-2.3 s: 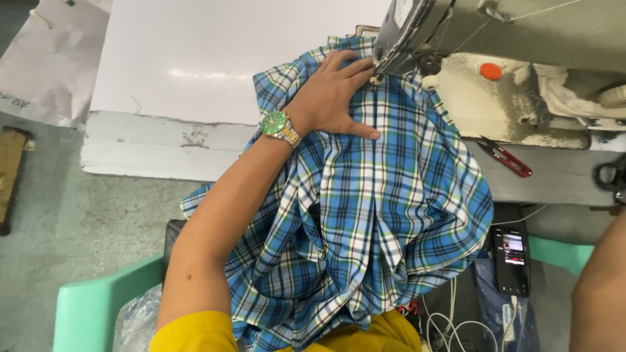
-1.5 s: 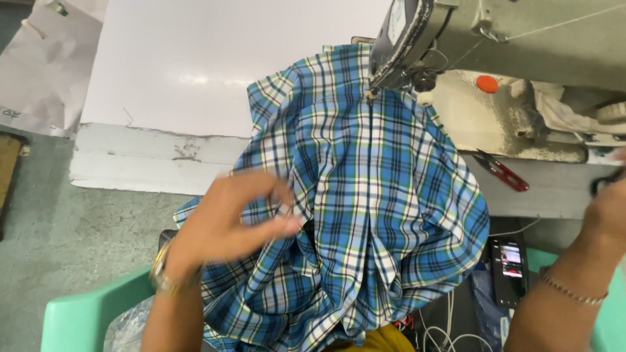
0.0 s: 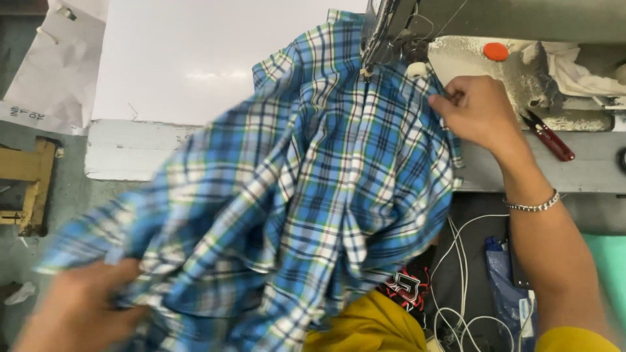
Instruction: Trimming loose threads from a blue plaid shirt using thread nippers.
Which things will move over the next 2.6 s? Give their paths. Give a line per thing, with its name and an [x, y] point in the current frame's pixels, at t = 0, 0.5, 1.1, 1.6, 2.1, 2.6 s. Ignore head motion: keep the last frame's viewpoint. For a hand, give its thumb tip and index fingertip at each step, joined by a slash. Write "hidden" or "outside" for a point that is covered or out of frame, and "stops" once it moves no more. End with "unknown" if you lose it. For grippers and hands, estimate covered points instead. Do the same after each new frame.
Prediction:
blue plaid shirt: [298, 196] [221, 106] [223, 89] [251, 91] [241, 78] [241, 79]
right hand: [429, 101]/[443, 114] [410, 152]/[428, 170] [412, 142]/[403, 138] [405, 159]/[403, 160] stops

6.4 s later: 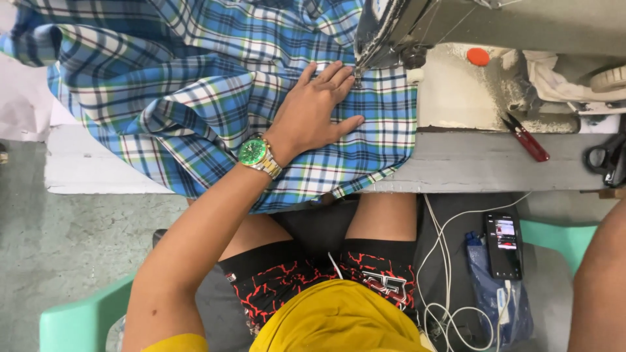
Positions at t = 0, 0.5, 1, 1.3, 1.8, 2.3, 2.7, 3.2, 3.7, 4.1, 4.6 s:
blue plaid shirt: [220, 93] [214, 92] [241, 100] [250, 95] [309, 62] [340, 75] [333, 55] [318, 39] [309, 40] [308, 48] [305, 49]
left hand: [362, 122]/[352, 77] [357, 118]/[348, 75] [293, 126]/[257, 75] [282, 128]/[261, 56] unknown

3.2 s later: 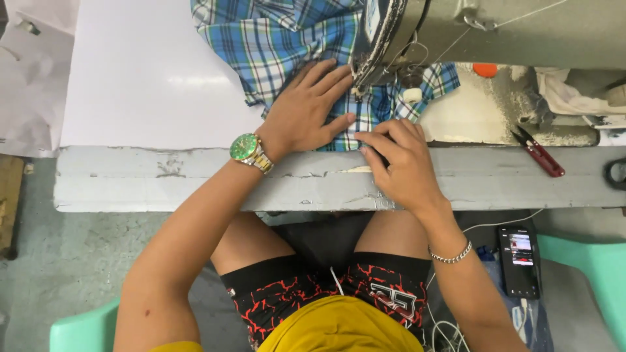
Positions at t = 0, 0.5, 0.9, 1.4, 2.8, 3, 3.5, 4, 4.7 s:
blue plaid shirt: [308, 49] [299, 49] [299, 58] [295, 58] [307, 60] [308, 59] [306, 57] [302, 55] [317, 47]
left hand: [355, 115]/[352, 74] [360, 122]/[351, 71] [357, 128]/[353, 80] [359, 133]/[353, 79] [358, 123]/[351, 84] [355, 122]/[351, 81] [354, 122]/[351, 80] [354, 120]/[350, 77] [353, 96]/[350, 54]
right hand: [364, 144]/[356, 132] [368, 142]/[359, 138] [367, 146]/[356, 143] [367, 147]/[357, 145] [364, 150]/[359, 133] [363, 151]/[358, 138] [363, 151]/[358, 138] [362, 151]/[357, 136] [361, 151]/[358, 119]

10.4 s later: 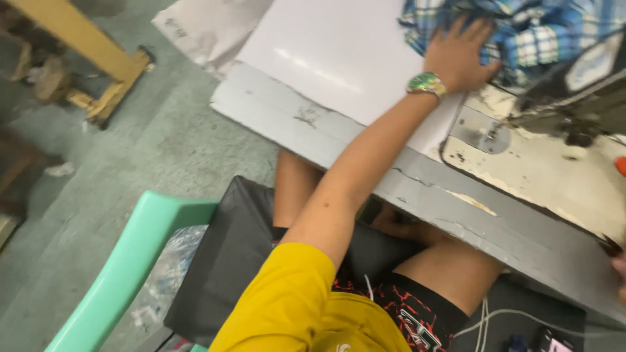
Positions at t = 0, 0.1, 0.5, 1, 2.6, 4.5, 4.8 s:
blue plaid shirt: [514, 29] [514, 30] [519, 29] hidden [525, 26] outside [152, 15]
left hand: [503, 61]/[493, 22] [504, 56]/[495, 17] [506, 45]/[500, 4] unknown

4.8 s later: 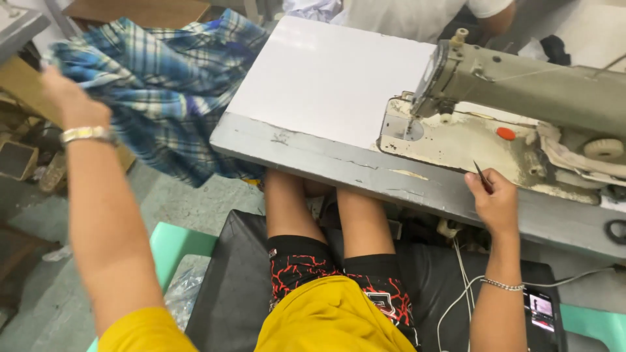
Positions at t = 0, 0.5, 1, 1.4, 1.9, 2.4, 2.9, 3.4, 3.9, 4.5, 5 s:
blue plaid shirt: [166, 93] [140, 132] [274, 255] stops
red thread nippers: [484, 180] [458, 214] [428, 253] [403, 286] [396, 307] [393, 321] [410, 316] [415, 310] [414, 317] [402, 314] [402, 314]
left hand: [49, 61]/[64, 54] [23, 41]/[55, 31] [367, 251]/[357, 263] [371, 294]/[361, 290] [368, 298]/[355, 306] [374, 273]/[376, 267] [388, 289]/[378, 290] [389, 286]/[377, 287] [368, 309]/[366, 310] [377, 288]/[365, 294] [379, 285]/[364, 293]
right hand: [470, 174]/[479, 194] [344, 334]/[348, 325] [399, 281]/[398, 280] [379, 282]/[385, 272] [376, 301]/[384, 300] [376, 307]/[379, 304] [388, 317]/[398, 300] [409, 302]/[407, 301] [405, 309]/[405, 308] [390, 308]/[393, 310] [391, 307]/[391, 310]

